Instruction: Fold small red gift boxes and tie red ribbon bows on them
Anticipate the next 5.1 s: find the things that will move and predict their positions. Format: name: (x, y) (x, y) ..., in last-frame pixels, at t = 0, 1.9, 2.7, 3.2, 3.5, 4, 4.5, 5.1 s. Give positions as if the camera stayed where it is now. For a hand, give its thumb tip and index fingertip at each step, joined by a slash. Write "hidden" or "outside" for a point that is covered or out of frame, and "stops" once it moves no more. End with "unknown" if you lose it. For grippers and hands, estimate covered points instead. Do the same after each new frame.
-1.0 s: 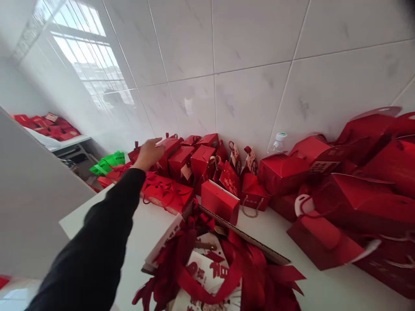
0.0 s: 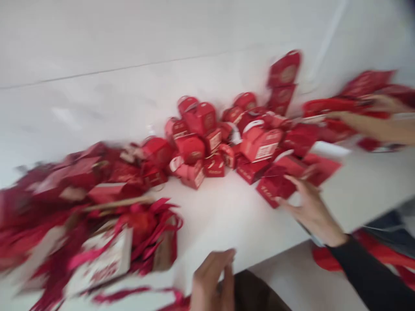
small red gift box with cord handles: (276, 185) (228, 216) (222, 228) (222, 228) (222, 228) (222, 228) (222, 228) (226, 225)
red satin ribbon: hidden (158, 234) (216, 248) (270, 260) (278, 295) (250, 240) (261, 220) (269, 226)
left hand: (233, 262)/(244, 256) (220, 241)/(216, 222) (203, 235)/(194, 219) (246, 260)/(255, 261) (239, 259)/(238, 258) (206, 210)/(206, 203) (199, 207)/(196, 196) (232, 224)/(229, 214)
right hand: (281, 193)/(286, 175) (166, 234)/(166, 242) unknown

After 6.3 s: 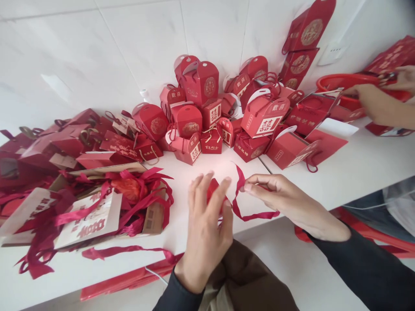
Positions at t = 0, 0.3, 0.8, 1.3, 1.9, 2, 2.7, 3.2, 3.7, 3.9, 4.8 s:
small red gift box with cord handles: (214, 197) (210, 199) (216, 198) (215, 199) (215, 199) (214, 198) (209, 204) (206, 206) (210, 205) stops
red satin ribbon: (237, 200) (241, 201) (246, 205) (250, 209) (247, 210) (246, 210) (232, 220) (224, 222) (177, 199) (174, 196) (188, 191)
left hand: (221, 201)/(227, 182) (230, 202)/(239, 194) (209, 193)/(216, 189) (205, 198)/(206, 189) (210, 196)/(214, 190) (210, 196)/(214, 191) (206, 205)/(192, 191) (200, 208)/(191, 196) (157, 186)/(159, 191) (135, 180)/(134, 181) (177, 177)/(186, 174)
right hand: (243, 185)/(246, 197) (246, 187)/(249, 202) (252, 177)/(252, 189) (223, 181)/(222, 191) (218, 193)/(207, 180) (217, 193)/(206, 180) (206, 191)/(210, 199) (202, 195)/(204, 205) (229, 186)/(223, 182) (237, 203)/(230, 193) (234, 178)/(231, 176)

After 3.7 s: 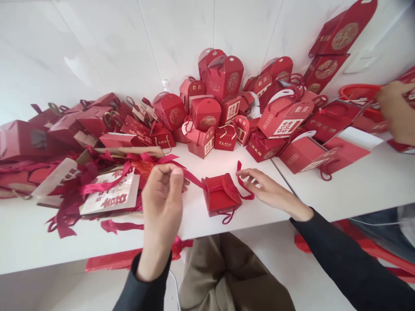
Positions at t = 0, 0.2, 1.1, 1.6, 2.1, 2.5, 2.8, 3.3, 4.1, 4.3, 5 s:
small red gift box with cord handles: (221, 194) (221, 194) (221, 194) (221, 194) (221, 194) (221, 194) (221, 194) (221, 194) (223, 194) (229, 192) (235, 195)
red satin ribbon: (198, 182) (196, 178) (206, 177) (220, 163) (228, 157) (220, 153) (228, 168) (222, 177) (222, 185) (223, 184) (235, 180)
left hand: (180, 168)/(180, 173) (162, 158)/(160, 160) (199, 161)/(205, 161) (222, 169)/(224, 175) (214, 151)/(219, 165) (231, 164)/(229, 175) (220, 164)/(224, 169) (204, 175)/(213, 169) (201, 190)/(203, 186) (194, 185)/(206, 192) (202, 176)/(207, 178)
right hand: (242, 180)/(236, 176) (247, 197)/(240, 188) (251, 171)/(246, 170) (225, 164)/(214, 161) (233, 160)/(222, 148) (224, 160)/(207, 139) (235, 161)/(223, 157) (221, 174)/(219, 175) (242, 181)/(244, 185) (242, 176)/(242, 186) (261, 159)/(258, 169)

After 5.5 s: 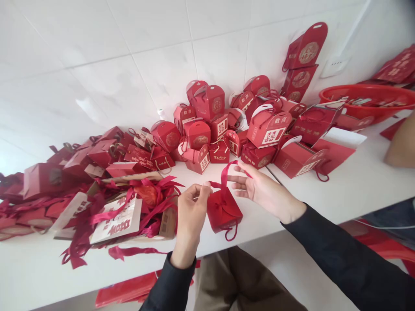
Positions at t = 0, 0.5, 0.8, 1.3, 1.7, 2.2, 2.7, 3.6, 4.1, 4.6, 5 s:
red satin ribbon: (224, 184) (217, 195) (217, 194) (221, 195) (220, 198) (221, 195) (221, 200) (225, 195) stops
left hand: (210, 183)/(210, 197) (208, 188)/(211, 189) (213, 188)/(216, 186) (222, 192)/(225, 203) (217, 190)/(219, 204) (214, 189)/(219, 193) (219, 191)/(223, 193) (218, 189)/(222, 203) (224, 191)/(224, 201) (222, 195)/(225, 191) (220, 198)/(222, 191)
right hand: (234, 165)/(234, 171) (226, 187)/(222, 188) (227, 191)/(220, 195) (224, 191)/(214, 189) (221, 189)/(220, 191) (224, 185)/(227, 191) (225, 194)/(226, 198) (232, 193)/(230, 186) (228, 192)/(226, 191) (225, 198)/(222, 202) (225, 199)/(216, 183)

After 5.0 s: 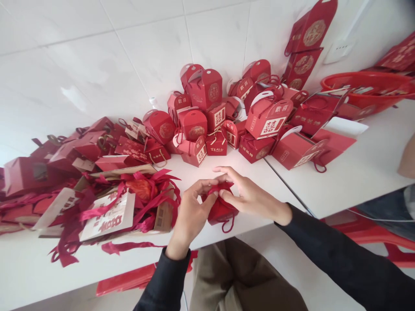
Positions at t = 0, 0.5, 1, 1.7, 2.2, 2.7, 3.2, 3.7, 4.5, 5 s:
small red gift box with cord handles: (222, 205) (223, 202) (224, 203) (224, 203) (224, 200) (223, 199) (223, 199) (223, 199) (223, 194) (229, 204)
red satin ribbon: (220, 190) (216, 189) (216, 191) (215, 192) (220, 193) (217, 189) (218, 177) (221, 192) (220, 188) (220, 187)
left hand: (217, 191)/(219, 184) (210, 194)/(215, 187) (212, 196)/(217, 196) (212, 196)/(216, 202) (212, 202)/(215, 204) (209, 188)/(206, 187) (198, 177)/(188, 168) (210, 192)/(207, 211) (203, 189)/(201, 195) (216, 192)/(218, 189)
right hand: (222, 192)/(213, 176) (220, 188)/(212, 184) (217, 190)/(216, 194) (217, 191)/(215, 196) (224, 184)/(226, 188) (222, 191)/(212, 176) (230, 164)/(228, 169) (228, 181)/(221, 177) (232, 177)/(231, 183) (229, 185)/(218, 181)

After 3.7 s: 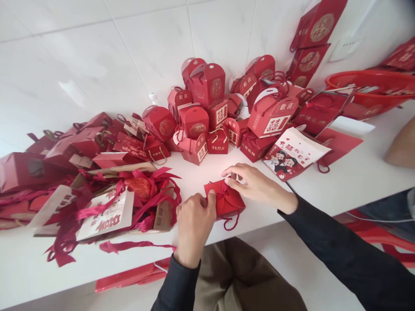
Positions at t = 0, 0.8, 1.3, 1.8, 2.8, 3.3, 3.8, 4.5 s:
small red gift box with cord handles: (225, 199) (225, 194) (231, 204) (231, 206) (231, 206) (231, 206) (231, 206) (240, 213)
red satin ribbon: (222, 192) (222, 187) (222, 186) (223, 185) (227, 189) (226, 188) (225, 188) (231, 188)
left hand: (211, 191)/(208, 210) (204, 188)/(202, 194) (218, 191)/(219, 188) (221, 189)/(220, 192) (222, 186)/(225, 186) (227, 189)/(222, 181) (224, 186)/(228, 190) (235, 188)/(233, 208)
right hand: (230, 180)/(222, 176) (235, 176)/(234, 182) (231, 185)/(220, 180) (232, 183)/(226, 184) (233, 188)/(229, 188) (233, 183)/(230, 187) (234, 189)/(229, 187) (234, 185)/(226, 183)

